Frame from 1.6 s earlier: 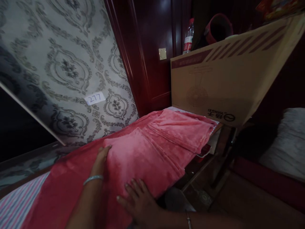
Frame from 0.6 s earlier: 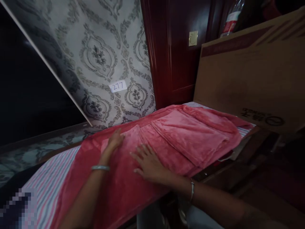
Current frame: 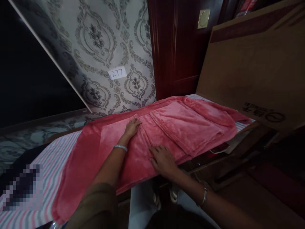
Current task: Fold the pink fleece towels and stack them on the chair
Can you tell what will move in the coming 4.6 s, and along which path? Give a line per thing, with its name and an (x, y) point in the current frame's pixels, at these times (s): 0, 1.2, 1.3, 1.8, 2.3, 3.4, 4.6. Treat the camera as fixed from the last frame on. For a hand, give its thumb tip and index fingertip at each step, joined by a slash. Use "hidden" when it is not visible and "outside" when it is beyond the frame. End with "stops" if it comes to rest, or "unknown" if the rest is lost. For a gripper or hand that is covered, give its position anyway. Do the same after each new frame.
left hand: (137, 126)/(140, 122) (155, 112)/(152, 112) (154, 112)/(151, 109) (166, 118)/(165, 113) (183, 148)/(183, 131) (165, 120)/(160, 111) (169, 135)/(170, 133)
right hand: (150, 159)/(149, 149) (182, 146)/(175, 138) (182, 143)/(173, 136) (181, 132)/(176, 131) (173, 110)/(173, 104) (170, 111)/(171, 106) (181, 151)/(174, 141)

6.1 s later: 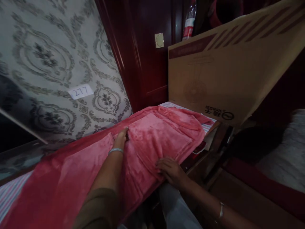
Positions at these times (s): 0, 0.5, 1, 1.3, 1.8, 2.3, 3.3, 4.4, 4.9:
light pink fleece towel: (131, 159) (131, 154) (129, 155) (128, 157) (128, 158) (131, 161) (131, 163) (127, 167) (98, 180)
right hand: (161, 169)/(155, 168) (154, 169)/(150, 169) (159, 154)/(157, 140) (159, 163)/(157, 149) (161, 161)/(158, 150) (165, 159)/(160, 152) (180, 138)/(182, 131) unknown

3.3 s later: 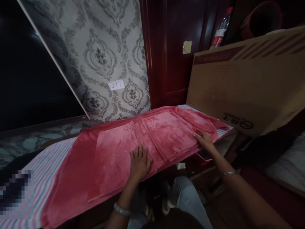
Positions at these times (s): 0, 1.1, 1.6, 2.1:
light pink fleece towel: (147, 145) (146, 144) (127, 145) (125, 144)
left hand: (150, 158)/(147, 148) (133, 143)/(137, 140) unknown

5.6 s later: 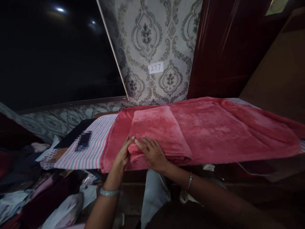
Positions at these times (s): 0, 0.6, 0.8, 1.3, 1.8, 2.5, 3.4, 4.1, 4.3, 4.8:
light pink fleece towel: (157, 134) (183, 137) (211, 137) (183, 83) (176, 133) (174, 133) (170, 137) (171, 135) stops
left hand: (134, 139)/(135, 134) (146, 142)/(141, 126) (148, 144)/(150, 136) (135, 98)/(138, 94) (143, 154)/(147, 146) (143, 142)/(141, 141) (161, 121)/(155, 116) (161, 121)/(155, 115) (160, 119)/(155, 114) (175, 141)/(171, 130)
right hand: (143, 154)/(136, 140) (212, 136)/(200, 123) unknown

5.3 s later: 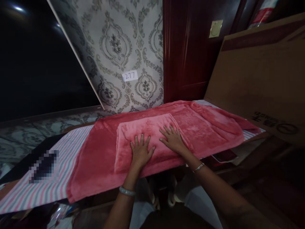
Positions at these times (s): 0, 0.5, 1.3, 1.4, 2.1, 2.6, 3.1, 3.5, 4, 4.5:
right hand: (160, 139)/(160, 130) (148, 147)/(146, 138) (147, 131)/(147, 123) (147, 131)/(147, 124) (157, 127)/(157, 120) (157, 127)/(157, 120) (157, 126)/(158, 120) (163, 146)/(162, 135) (176, 146)/(174, 137) (193, 145)/(191, 142)

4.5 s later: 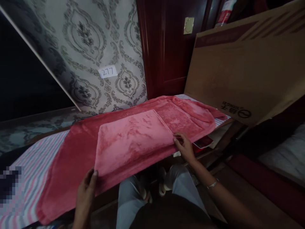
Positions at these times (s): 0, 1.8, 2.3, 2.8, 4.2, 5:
left hand: (97, 171)/(96, 168) (99, 137)/(100, 139) unknown
right hand: (175, 138)/(174, 136) (158, 117)/(158, 121) (149, 110)/(151, 112) unknown

